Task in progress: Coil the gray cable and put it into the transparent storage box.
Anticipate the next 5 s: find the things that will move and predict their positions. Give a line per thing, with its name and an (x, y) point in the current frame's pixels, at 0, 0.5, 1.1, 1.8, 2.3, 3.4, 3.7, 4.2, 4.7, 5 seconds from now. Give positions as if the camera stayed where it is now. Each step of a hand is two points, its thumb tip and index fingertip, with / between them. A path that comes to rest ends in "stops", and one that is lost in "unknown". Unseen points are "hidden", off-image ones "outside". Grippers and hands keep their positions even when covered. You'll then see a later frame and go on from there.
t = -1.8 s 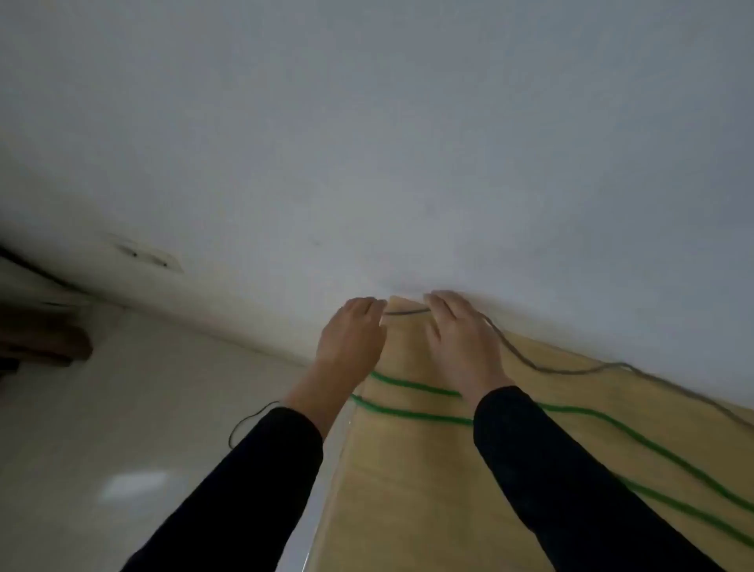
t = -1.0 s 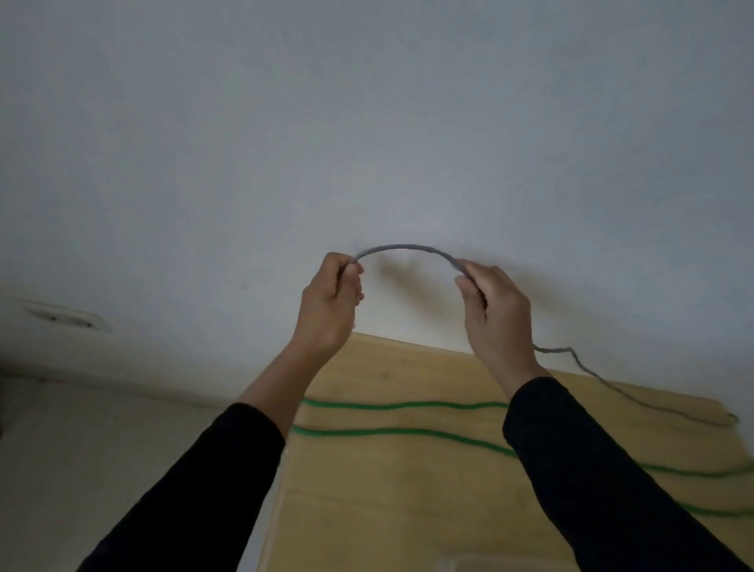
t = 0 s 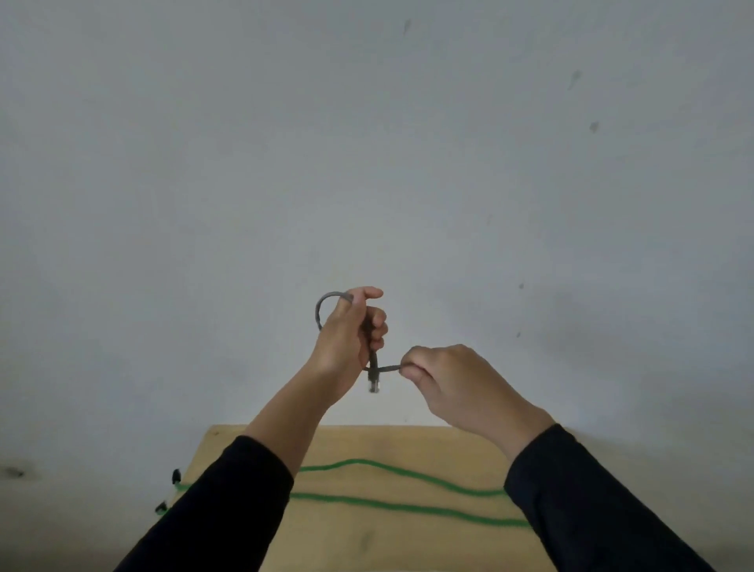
gray network cable: (386, 368) (419, 337) (374, 310) (376, 271) (343, 316) (322, 340) (341, 326) (371, 341) (384, 348) (331, 298)
left hand: (361, 292)/(382, 296) (388, 303)/(409, 348) (388, 287)/(402, 336) (308, 240)/(352, 230) (327, 279)/(336, 249) (314, 257)/(314, 264) (351, 307)/(358, 332) (370, 316)/(375, 356) (324, 310)/(348, 326) (279, 271)/(291, 277)
right hand: (401, 361)/(401, 371) (425, 340)/(421, 340) (398, 281)/(375, 283) (411, 312)/(394, 311) (361, 356)/(376, 382) (340, 408)/(363, 421) (359, 363)/(388, 362) (379, 317)/(351, 297) (381, 300)/(363, 307) (358, 356)/(350, 357)

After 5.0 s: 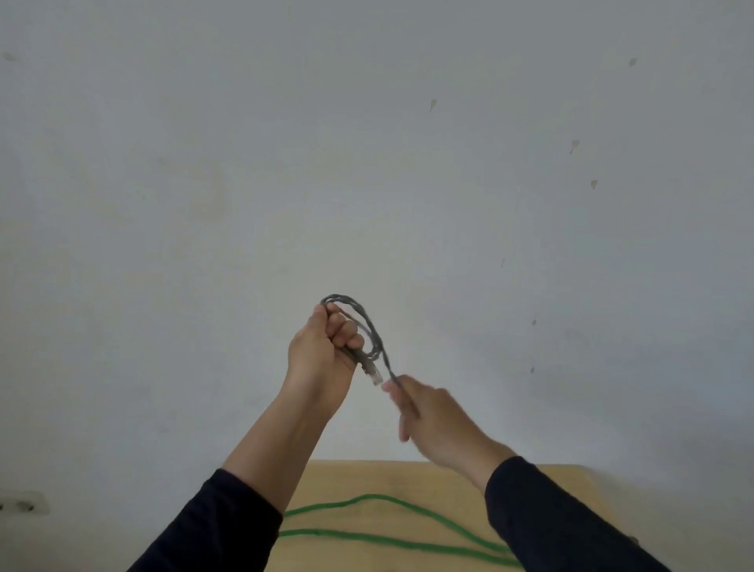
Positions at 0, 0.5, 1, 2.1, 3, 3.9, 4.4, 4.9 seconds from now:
gray network cable: (368, 330) (283, 310) (355, 310) (360, 336) (362, 289) (389, 311) (405, 340) (433, 361)
green network cable: (406, 505) (406, 505) (406, 505) (406, 505) (413, 486) (453, 557) (433, 562) (434, 540)
left hand: (323, 305)/(337, 311) (243, 289)/(244, 285) (359, 310)/(378, 318) (363, 339)/(376, 357) (314, 271)/(345, 290) (366, 286)/(386, 292) (419, 347)/(421, 362) (421, 345)/(428, 369)
right hand: (392, 384)/(381, 385) (411, 419)/(400, 434) (383, 407)/(389, 423) (368, 384)/(381, 392) (460, 303)/(450, 315) (422, 388)/(414, 407) (431, 393)/(432, 407) (463, 392)/(455, 396)

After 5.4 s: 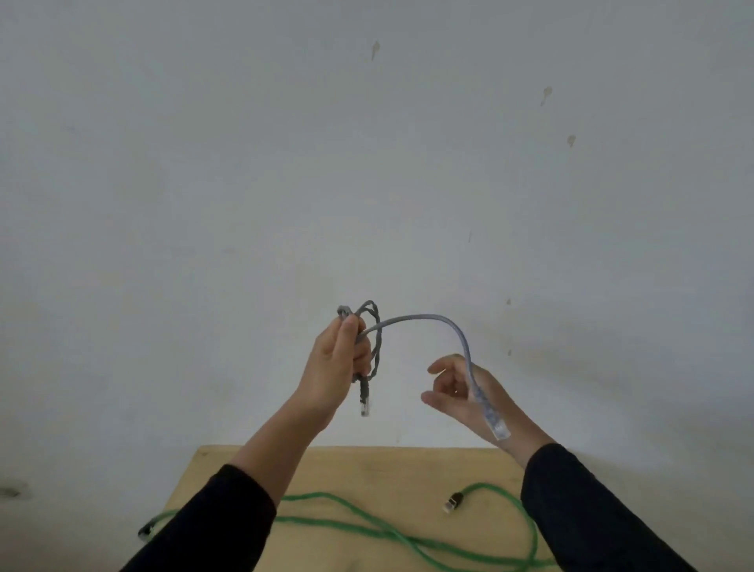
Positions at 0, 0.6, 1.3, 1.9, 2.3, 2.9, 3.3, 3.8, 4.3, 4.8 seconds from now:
gray network cable: (372, 333) (394, 367) (387, 365) (340, 347) (343, 357) (337, 358) (335, 369) (333, 380) (291, 367) (314, 351)
left hand: (353, 316)/(355, 341) (367, 334)/(365, 366) (357, 340)/(378, 343) (296, 308)/(327, 308) (302, 327)/(332, 335) (303, 329)/(322, 352) (308, 333)/(331, 341) (317, 336)/(336, 347) (264, 321)/(290, 345) (276, 321)/(305, 332)
right hand: (422, 399)/(428, 380) (457, 290)/(433, 316) (385, 350)/(421, 355) (376, 342)/(355, 346) (371, 349)/(350, 361) (352, 337)/(344, 364) (330, 338)/(320, 314) (341, 322)/(336, 323) (345, 314)/(334, 306) (328, 366)/(336, 370)

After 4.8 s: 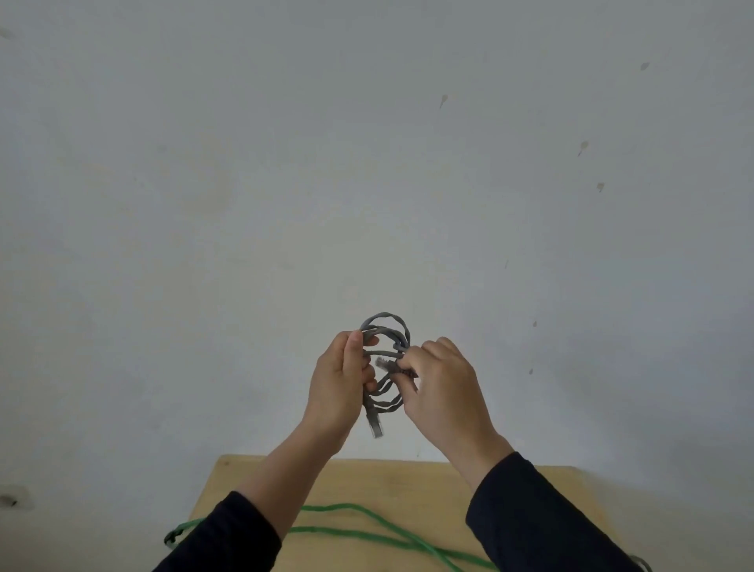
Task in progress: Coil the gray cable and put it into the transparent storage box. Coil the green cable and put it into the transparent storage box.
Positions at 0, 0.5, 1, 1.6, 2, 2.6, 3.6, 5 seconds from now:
gray network cable: (385, 360) (386, 382) (385, 361) (393, 382) (381, 451) outside outside outside
green network cable: (418, 541) (418, 541) (418, 541) (418, 541) (418, 541) (418, 541) (418, 541) (394, 537)
left hand: (353, 331)/(378, 342) (370, 357)/(380, 377) (344, 330)/(391, 351) (366, 343)/(388, 366) (359, 415)/(370, 422) outside outside (199, 529)/(205, 513)
right hand: (395, 374)/(404, 378) (384, 345)/(395, 356) (392, 367)/(387, 365) (383, 372)/(384, 329) (383, 431)/(385, 401) outside outside (267, 515)/(269, 489)

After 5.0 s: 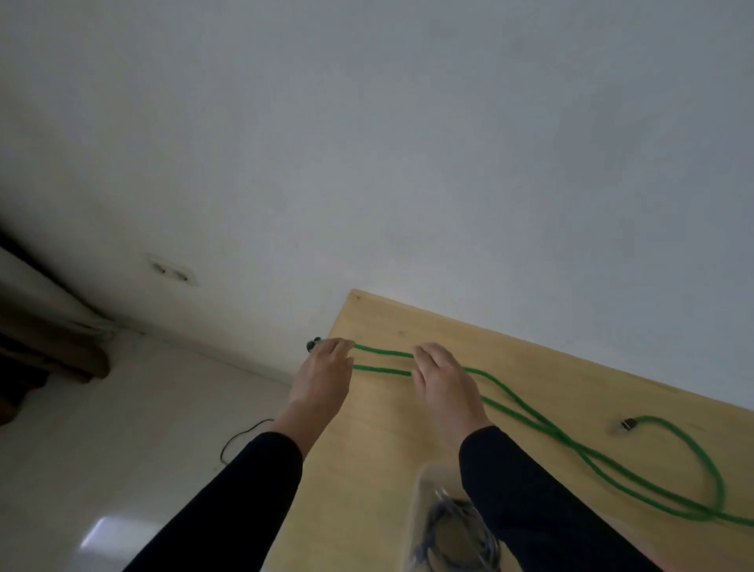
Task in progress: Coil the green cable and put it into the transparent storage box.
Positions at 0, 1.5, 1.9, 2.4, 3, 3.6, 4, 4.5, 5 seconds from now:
green network cable: (560, 433) (478, 354) (465, 202) (681, 301) (748, 187) outside outside outside (666, 68)
left hand: (347, 355)/(349, 341) (341, 270)/(347, 274) (389, 171)/(390, 188) (669, 72)/(728, 92) outside outside outside outside outside
right hand: (415, 364)/(416, 340) (413, 292)/(397, 273) (472, 201)/(464, 179) outside outside/(744, 185) outside outside outside outside/(703, 255)

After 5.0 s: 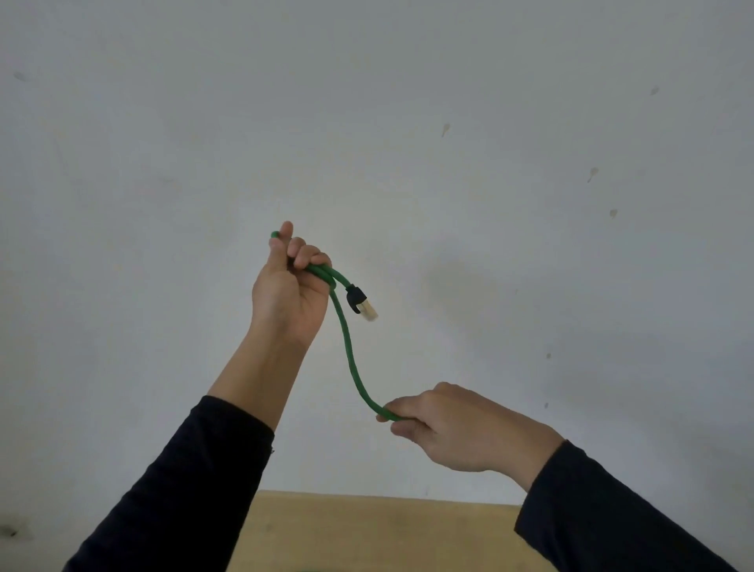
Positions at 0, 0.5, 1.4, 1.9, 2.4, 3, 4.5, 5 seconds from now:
green network cable: (339, 313) (412, 321) (375, 324) (389, 361) (405, 353) (381, 357) (387, 354) (368, 366)
left hand: (281, 239)/(297, 224) (396, 321)/(431, 325) (377, 320)/(398, 315) (382, 325)/(412, 344) (367, 332)/(388, 346) (356, 327)/(375, 312) (356, 324)/(372, 312) (343, 331)/(359, 322)
right hand: (387, 417)/(374, 416) (424, 293)/(428, 301) (394, 336)/(399, 341) (398, 326)/(384, 288) (425, 315)/(415, 325) (424, 340)/(411, 345) (421, 339)/(397, 320) (374, 356)/(372, 363)

